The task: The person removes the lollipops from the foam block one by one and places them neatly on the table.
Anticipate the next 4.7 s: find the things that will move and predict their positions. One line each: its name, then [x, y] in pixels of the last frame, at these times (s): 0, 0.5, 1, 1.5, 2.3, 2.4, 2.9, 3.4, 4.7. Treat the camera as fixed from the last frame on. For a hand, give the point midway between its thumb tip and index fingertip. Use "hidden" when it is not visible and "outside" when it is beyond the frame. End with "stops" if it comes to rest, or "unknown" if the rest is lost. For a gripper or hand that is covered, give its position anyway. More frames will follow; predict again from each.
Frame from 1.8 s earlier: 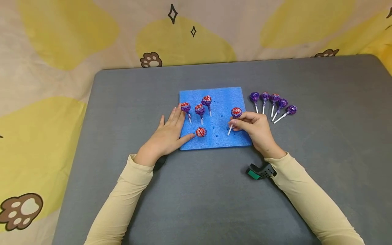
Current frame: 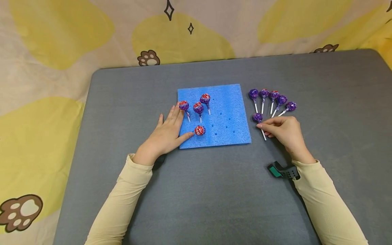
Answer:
purple-wrapped lollipop: [206, 101] [206, 101] [206, 101] [206, 101] [205, 105] [205, 105] [211, 102] [244, 100] [268, 119]
right hand: [257, 125] [260, 125] [243, 119] [209, 110] [204, 111] [204, 112] [207, 110] [239, 110] [266, 127]

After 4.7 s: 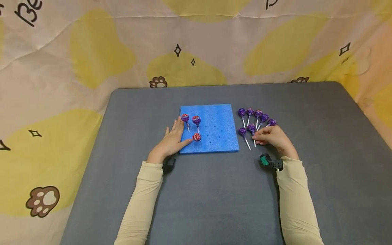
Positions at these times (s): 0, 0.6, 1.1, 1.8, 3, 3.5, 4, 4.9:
purple-wrapped lollipop: [197, 137] [197, 137] [197, 137] [196, 139] [200, 135] [203, 134] [229, 125] [258, 126]
right hand: [252, 138] [254, 131] [223, 130] [196, 137] [198, 138] [201, 137] [227, 131] [257, 132]

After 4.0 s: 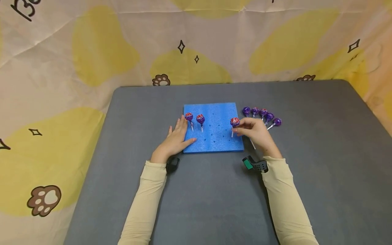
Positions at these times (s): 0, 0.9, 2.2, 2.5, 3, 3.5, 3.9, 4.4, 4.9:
purple-wrapped lollipop: [235, 124] [264, 125] [261, 130] stops
right hand: [232, 130] [262, 131] [262, 137] [266, 136] [251, 129] [204, 124] [199, 126] stops

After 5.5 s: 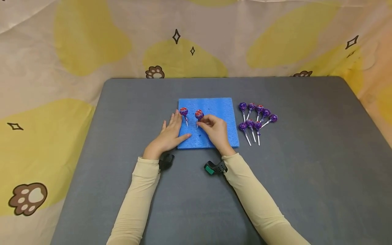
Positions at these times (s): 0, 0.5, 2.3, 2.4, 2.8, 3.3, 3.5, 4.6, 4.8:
purple-wrapped lollipop: [199, 116] [204, 116] [258, 116] [261, 116] [271, 118] [268, 125] [267, 127] [266, 130] [265, 130]
right hand: [195, 122] [199, 121] [251, 123] [254, 123] [265, 126] [265, 132] [264, 134] stops

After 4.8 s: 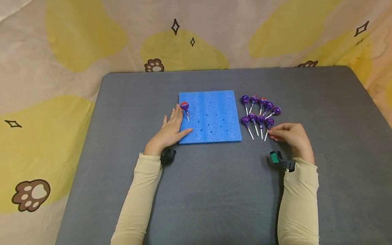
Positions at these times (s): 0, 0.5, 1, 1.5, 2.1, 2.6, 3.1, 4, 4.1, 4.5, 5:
purple-wrapped lollipop: [185, 108] [185, 108] [185, 108] [185, 108] [184, 108] [188, 108] [192, 106] [202, 108] [203, 108] [209, 105] [222, 110]
right hand: [267, 131] [273, 123] [229, 120] [193, 118] [184, 116] [186, 116] [188, 114] [193, 114] [193, 113] [198, 112] [210, 116]

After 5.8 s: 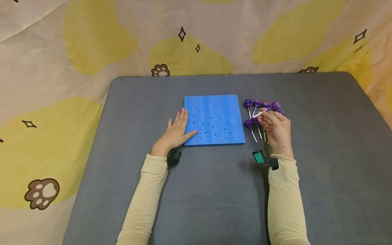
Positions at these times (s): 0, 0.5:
purple-wrapped lollipop: [274, 108] [301, 117]
right hand: [262, 113] [286, 118]

